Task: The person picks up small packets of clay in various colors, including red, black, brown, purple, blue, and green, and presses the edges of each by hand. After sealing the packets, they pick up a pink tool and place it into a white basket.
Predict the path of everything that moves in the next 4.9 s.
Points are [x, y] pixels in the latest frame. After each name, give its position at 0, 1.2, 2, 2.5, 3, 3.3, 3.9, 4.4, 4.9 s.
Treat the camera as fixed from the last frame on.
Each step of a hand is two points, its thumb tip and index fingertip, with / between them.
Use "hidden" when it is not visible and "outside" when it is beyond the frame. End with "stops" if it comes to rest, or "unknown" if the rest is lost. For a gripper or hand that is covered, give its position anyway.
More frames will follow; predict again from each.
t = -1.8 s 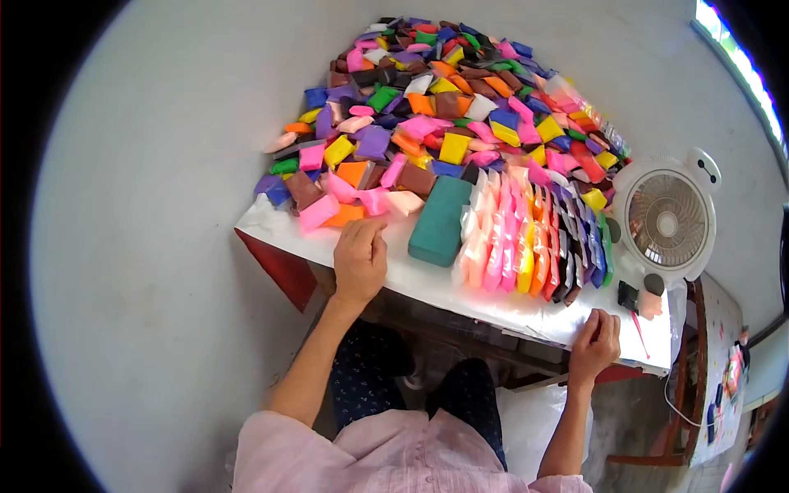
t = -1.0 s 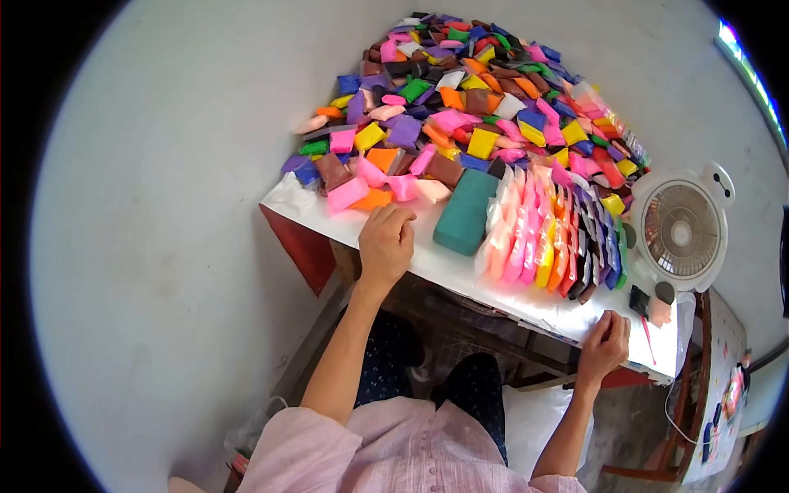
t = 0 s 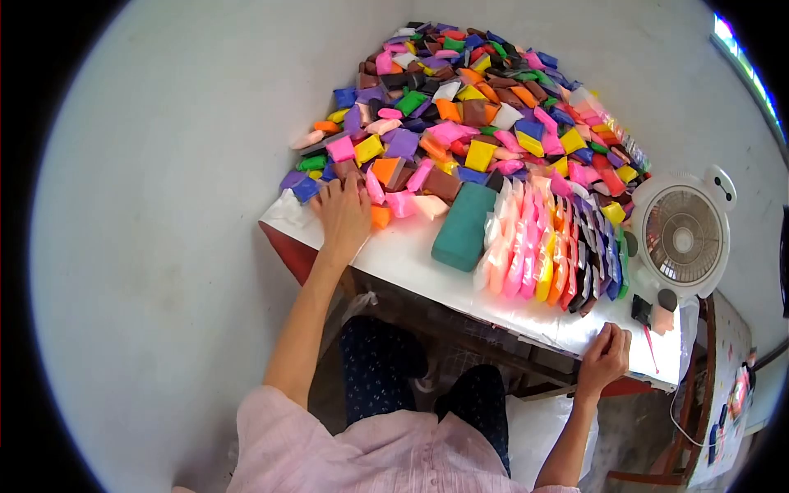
purple clay packet: hidden [371, 103] [555, 366] [551, 393] [527, 370] [512, 369] hidden hidden [551, 429]
left hand: [361, 194]/[353, 175] [377, 98]/[381, 96] [539, 351]/[564, 341] [548, 387]/[558, 377] [518, 353]/[525, 347] [498, 358]/[507, 353] [568, 467]/[575, 461] outside outside
right hand: [610, 328]/[609, 328] [610, 327]/[609, 327] [553, 367]/[556, 352] [553, 390]/[555, 392] [538, 368]/[535, 371] [517, 369]/[523, 370] [508, 380]/[506, 381] [541, 397]/[546, 391] [549, 425]/[554, 425]

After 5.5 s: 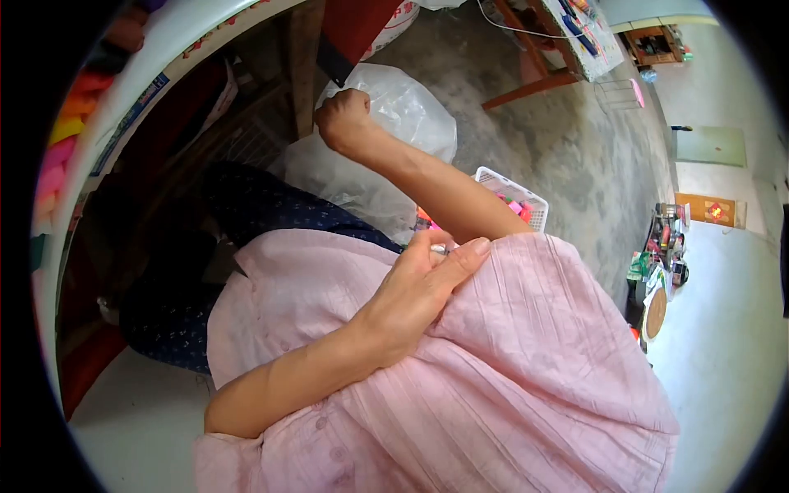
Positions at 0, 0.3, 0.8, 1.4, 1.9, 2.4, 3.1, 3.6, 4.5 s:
purple clay packet: hidden hidden hidden hidden [295, 159] [233, 183] [216, 215] [211, 221] [212, 202]
left hand: [483, 250]/[476, 251] [449, 213]/[451, 211] [427, 230]/[433, 214] [307, 198]/[308, 196] [300, 194]/[303, 183] [227, 191]/[234, 174] [209, 220]/[215, 204] [208, 222]/[214, 210] [180, 185]/[207, 193]
right hand: [334, 129]/[331, 123] [284, 155]/[291, 156] [271, 161]/[274, 163] [327, 164]/[333, 162] [291, 152]/[301, 150] [241, 183]/[248, 180] [219, 212]/[223, 203] [201, 208]/[213, 205] [205, 181]/[217, 184]

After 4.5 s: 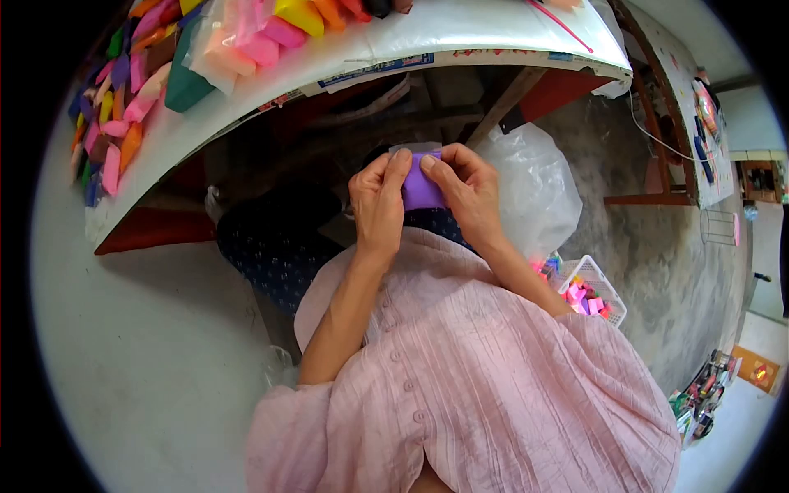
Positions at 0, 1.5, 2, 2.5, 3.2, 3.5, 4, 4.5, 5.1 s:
purple clay packet: [420, 180] [418, 164] [424, 149] [453, 87] outside stops
left hand: [404, 150]/[417, 170] [407, 187]/[406, 187] [412, 185]/[409, 192] [385, 148]/[392, 119] [405, 231]/[414, 219] [410, 235]/[420, 223] [349, 207]/[355, 185] [88, 200]/[72, 198] [94, 191]/[80, 181]
right hand: [425, 160]/[429, 168] [442, 179]/[451, 178] [455, 176]/[469, 187] [458, 93]/[465, 98] outside outside [443, 4]/outside [446, 13]/[441, 2] [447, 14]/[440, 3]

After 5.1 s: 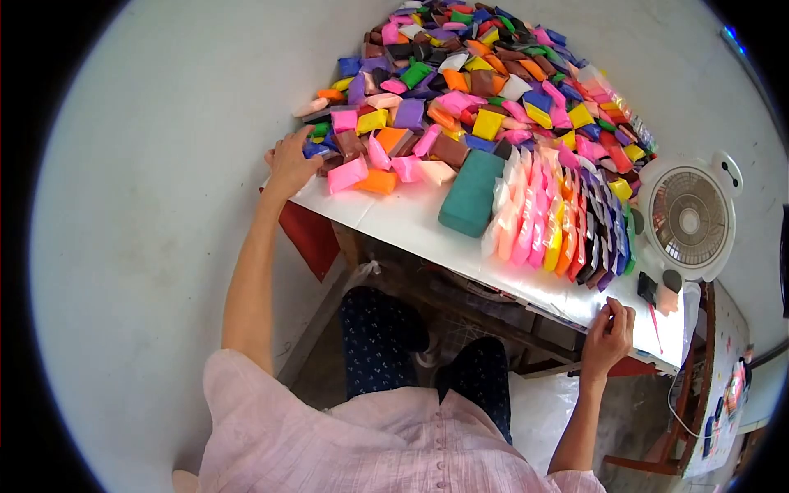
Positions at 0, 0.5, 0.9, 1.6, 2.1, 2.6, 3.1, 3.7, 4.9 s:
blue clay packet: [316, 149] [320, 150] [259, 135] [311, 152] [320, 158] [528, 325] [534, 359] [526, 363] [536, 355]
left hand: [316, 159]/[311, 132] [311, 159]/[316, 141] [254, 136]/[257, 132] [305, 138]/[308, 142] [306, 151]/[316, 145] [514, 315]/[518, 304] [528, 350]/[534, 338] [530, 353]/[530, 352] [520, 356]/[525, 346]
right hand: [610, 309]/[611, 301] [609, 310]/[612, 303] [609, 309]/[611, 301] [608, 309]/[609, 301] [615, 318]/[614, 308] [527, 336]/[539, 316] [534, 361]/[540, 360] [532, 363]/[537, 364] [539, 360]/[537, 363]

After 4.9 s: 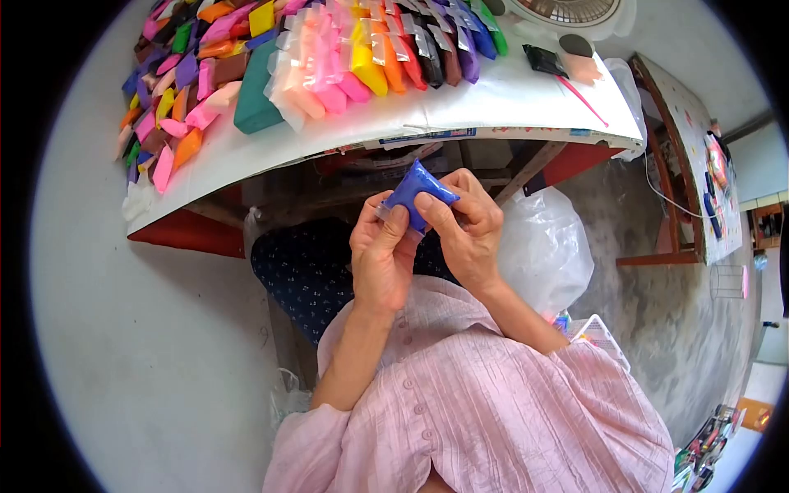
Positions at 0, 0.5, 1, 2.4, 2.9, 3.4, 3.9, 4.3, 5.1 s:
blue clay packet: [417, 195] [425, 198] [416, 204] [418, 202] [451, 177] [437, 170] [435, 168] [476, 173] [491, 59]
left hand: [393, 207]/[399, 191] [404, 211]/[406, 194] [409, 209]/[398, 182] [408, 182]/[401, 209] [425, 213]/[420, 201] [418, 192]/[416, 193] [423, 200]/[420, 200] [445, 208]/[448, 191] [421, 236]/[424, 217]
right hand: [419, 198]/[425, 203] [435, 196]/[437, 203] [427, 205]/[434, 194] [418, 206]/[429, 200] [458, 163]/[464, 183] [462, 175]/[477, 181] [462, 197]/[472, 200] [489, 175]/[480, 192] [495, 78]/[505, 53]

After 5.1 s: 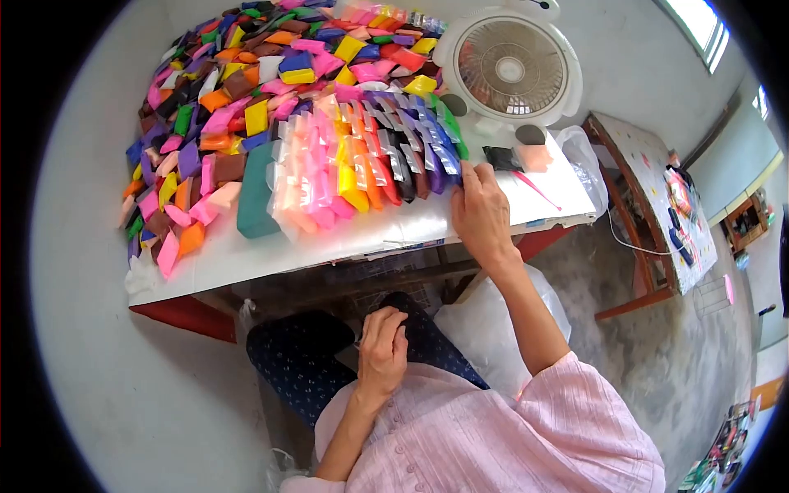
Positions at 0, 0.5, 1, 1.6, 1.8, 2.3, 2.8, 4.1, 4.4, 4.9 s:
green clay packet: [133, 227] [133, 227] [133, 227] [133, 227] [133, 227] [135, 226] [136, 216] [412, 299] [413, 288] [404, 292]
left hand: [404, 331]/[405, 316] [409, 342]/[414, 330] [305, 303]/[302, 289] [122, 238]/[120, 245] [123, 236]/[123, 241] [118, 235]/[116, 239] [116, 230]/[124, 235] [394, 270]/[412, 269] [381, 264]/[417, 267] [376, 273]/[397, 267]
right hand: [458, 189]/[465, 164] [456, 185]/[459, 162] [467, 190]/[471, 171] [466, 198]/[463, 189] [466, 198]/[463, 189] [469, 202]/[463, 190] [473, 199]/[471, 188] [408, 305]/[413, 309] [434, 283]/[417, 298] [397, 310]/[397, 317]

